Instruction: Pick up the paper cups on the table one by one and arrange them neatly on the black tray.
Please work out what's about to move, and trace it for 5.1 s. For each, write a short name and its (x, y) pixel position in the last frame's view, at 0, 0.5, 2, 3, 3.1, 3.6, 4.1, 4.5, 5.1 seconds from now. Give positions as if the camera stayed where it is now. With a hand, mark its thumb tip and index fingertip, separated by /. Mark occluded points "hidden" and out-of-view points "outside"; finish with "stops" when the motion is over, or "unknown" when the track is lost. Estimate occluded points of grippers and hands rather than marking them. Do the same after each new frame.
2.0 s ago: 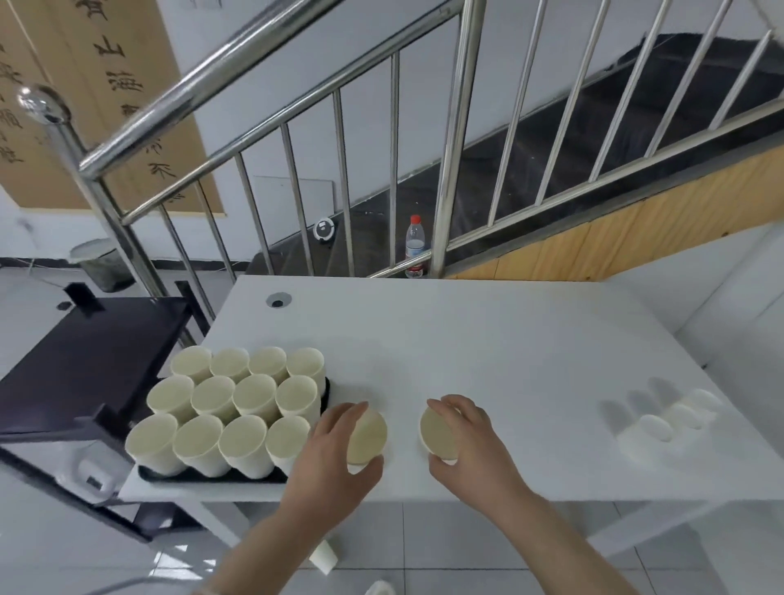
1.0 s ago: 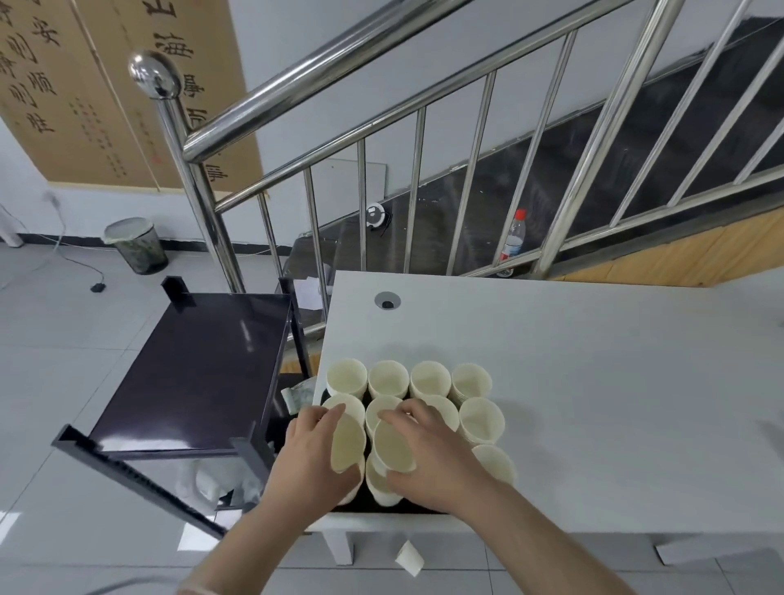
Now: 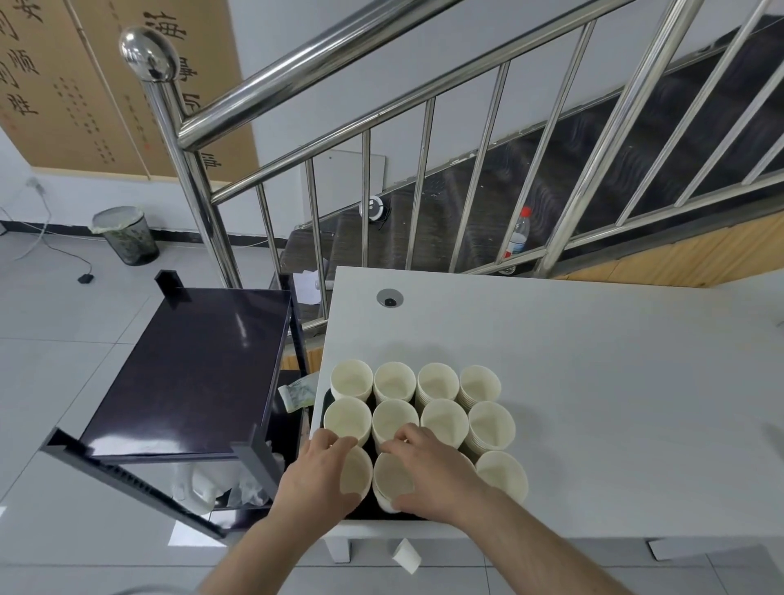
left hand: (362, 486)/(360, 429) (381, 473)/(374, 424) outside outside outside outside (774, 451)/(760, 408) outside outside
right hand: (398, 490)/(377, 440) (403, 484)/(385, 438) outside outside outside outside outside outside outside

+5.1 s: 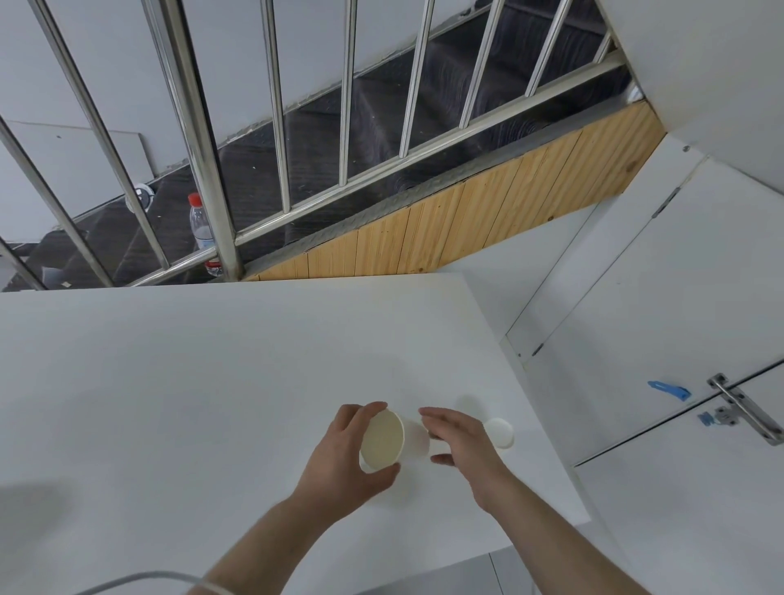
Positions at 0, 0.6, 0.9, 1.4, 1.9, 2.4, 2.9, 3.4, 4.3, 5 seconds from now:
white paper cup: hidden hidden (353, 475) (350, 475) (349, 446) (327, 468) outside outside outside outside
white paper cup: (394, 439) (405, 448) (417, 457) (414, 459) (403, 453) (379, 476) outside outside outside outside
left hand: (399, 467)/(386, 404) (397, 475)/(380, 402) (365, 500)/(356, 427) (341, 486)/(356, 438) (352, 458)/(355, 403) (335, 484)/(338, 422) outside/(202, 564) outside outside outside
right hand: (425, 419)/(417, 411) (427, 442)/(414, 427) (442, 456)/(427, 443) (405, 466)/(423, 424) (404, 468)/(404, 417) (378, 488)/(389, 427) outside/(316, 527) outside outside outside

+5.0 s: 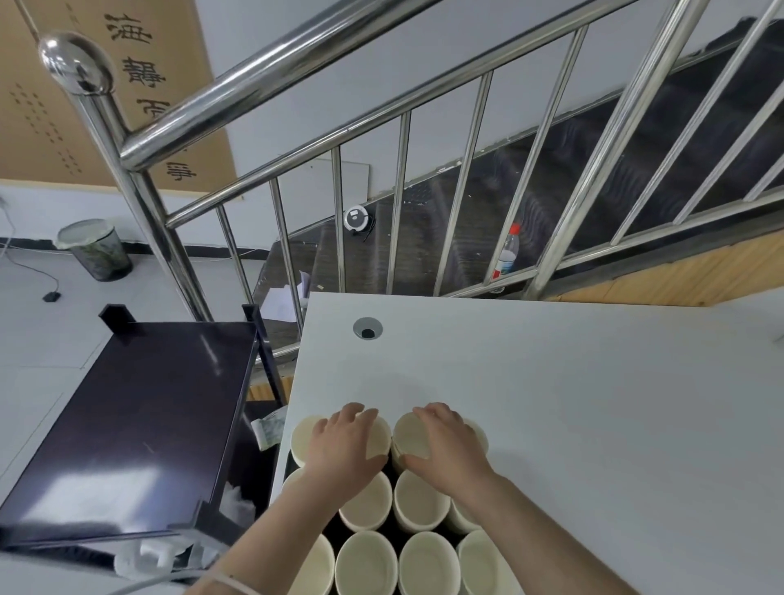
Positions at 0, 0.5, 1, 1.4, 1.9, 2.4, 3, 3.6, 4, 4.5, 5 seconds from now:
left hand: (387, 446)/(377, 398) (391, 447)/(383, 405) (480, 459)/(473, 410) (704, 534)/(685, 474) outside outside outside outside outside outside outside
right hand: (399, 451)/(413, 404) (398, 451)/(413, 409) (518, 457)/(517, 415) (757, 536)/(738, 483) outside outside outside outside outside outside outside

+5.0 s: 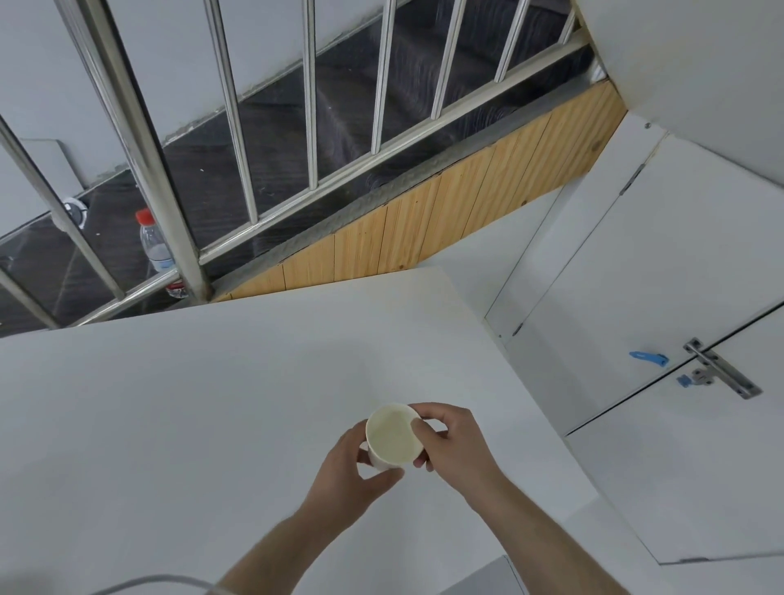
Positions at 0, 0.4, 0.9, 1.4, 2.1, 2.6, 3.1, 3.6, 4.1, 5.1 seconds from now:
white paper cup: (394, 437) (369, 469) outside outside outside outside outside outside outside outside
left hand: (401, 471)/(388, 424) (375, 515)/(361, 461) outside outside outside outside outside outside outside outside
right hand: (418, 423)/(398, 416) (390, 457)/(369, 457) outside outside outside outside outside outside outside outside

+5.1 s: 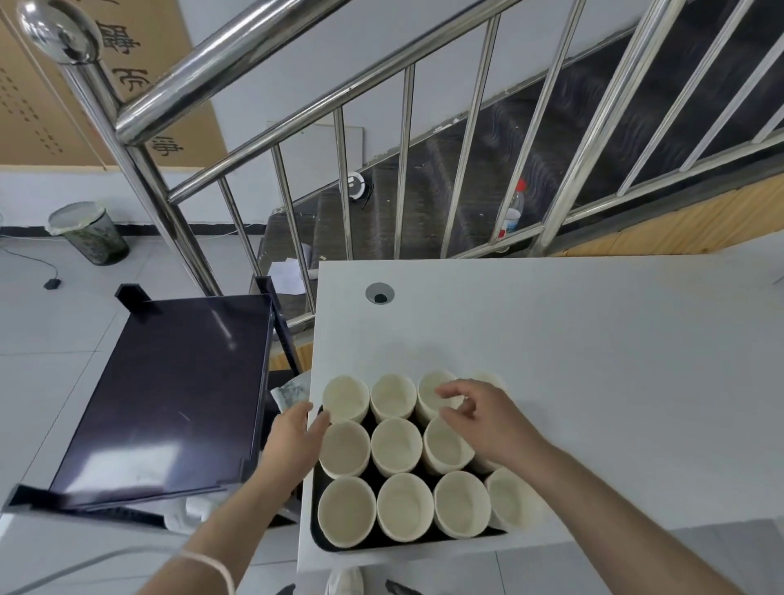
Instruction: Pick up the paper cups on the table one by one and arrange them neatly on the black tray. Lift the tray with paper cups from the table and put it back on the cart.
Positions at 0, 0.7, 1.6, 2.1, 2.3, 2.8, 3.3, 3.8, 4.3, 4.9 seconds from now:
white paper cup: (347, 512) (347, 512) (348, 515) (351, 507) (349, 492) (344, 479) (323, 479) (277, 507) outside outside
white paper cup: (404, 507) (404, 507) (405, 510) (410, 501) (413, 488) (415, 475) (401, 478) (359, 520) outside outside
white paper cup: (393, 399) (393, 399) (394, 399) (395, 386) (400, 370) (401, 346) (395, 339) (379, 367) (340, 460) (194, 549)
white paper cup: (437, 393) (437, 393) (443, 395) (446, 383) (453, 368) (462, 345) (457, 339) (441, 376) (411, 482) outside
white paper cup: (345, 400) (345, 400) (346, 401) (346, 391) (347, 372) (344, 346) (334, 337) (320, 358) (269, 447) (125, 524)
black tray with paper cups: (419, 470) (419, 469) (420, 471) (423, 460) (426, 445) (431, 430) (422, 430) (399, 466) (364, 584) outside
left hand: (325, 415)/(323, 427) (306, 480)/(313, 478) (318, 484)/(326, 483) (317, 478)/(330, 475) (320, 458)/(335, 452) (312, 441)/(327, 435) (299, 435)/(313, 425) (274, 452)/(290, 447) (221, 569)/(233, 575) outside
right hand: (441, 407)/(433, 389) (523, 453)/(514, 449) (495, 476)/(501, 469) (505, 459)/(507, 457) (513, 449)/(518, 449) (522, 440)/(533, 440) (528, 446)/(539, 447) (507, 499)/(520, 503) outside outside

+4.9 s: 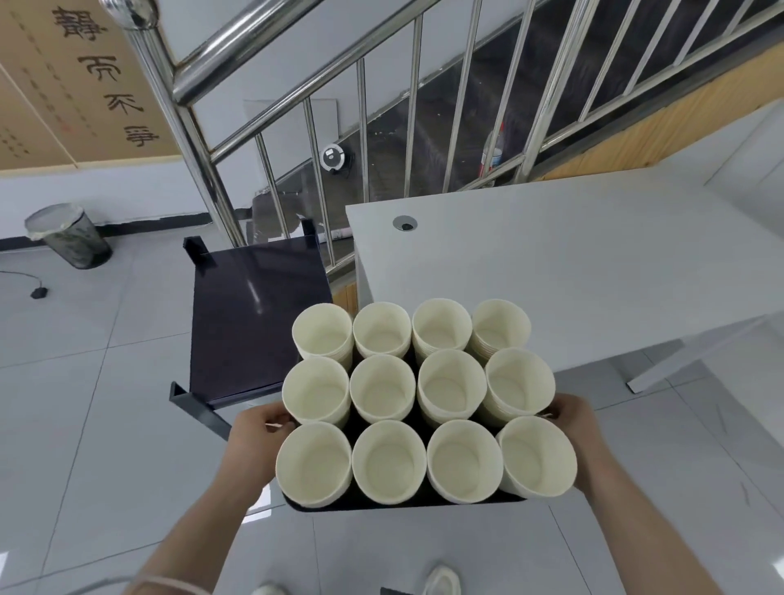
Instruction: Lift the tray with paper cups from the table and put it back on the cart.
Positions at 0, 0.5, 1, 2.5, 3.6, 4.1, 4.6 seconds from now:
white paper cup: (314, 465) (188, 447) (153, 392) (192, 255) (223, 270) stops
white paper cup: (390, 461) (255, 459) (211, 404) (198, 287) (224, 301) stops
white paper cup: (382, 330) (289, 329) (253, 292) (281, 248) (299, 275) stops
white paper cup: (442, 326) (348, 338) (306, 300) (300, 283) (310, 311) stops
white paper cup: (323, 332) (235, 321) (204, 285) (267, 220) (293, 248) stops
black tray with paper cups: (412, 416) (295, 419) (254, 370) (237, 294) (257, 311) stops
left hand: (297, 427)/(312, 420) (173, 406)/(184, 400) (147, 350)/(155, 345) (213, 237)/(209, 235) (252, 260)/(256, 261) (250, 260)/(253, 261) (251, 235)/(257, 236)
right hand: (514, 423)/(522, 428) (393, 448)/(392, 452) (340, 401)/(348, 405) (241, 358)/(234, 364) (246, 359)/(238, 361) (243, 349)/(237, 356) (260, 370)/(262, 366)

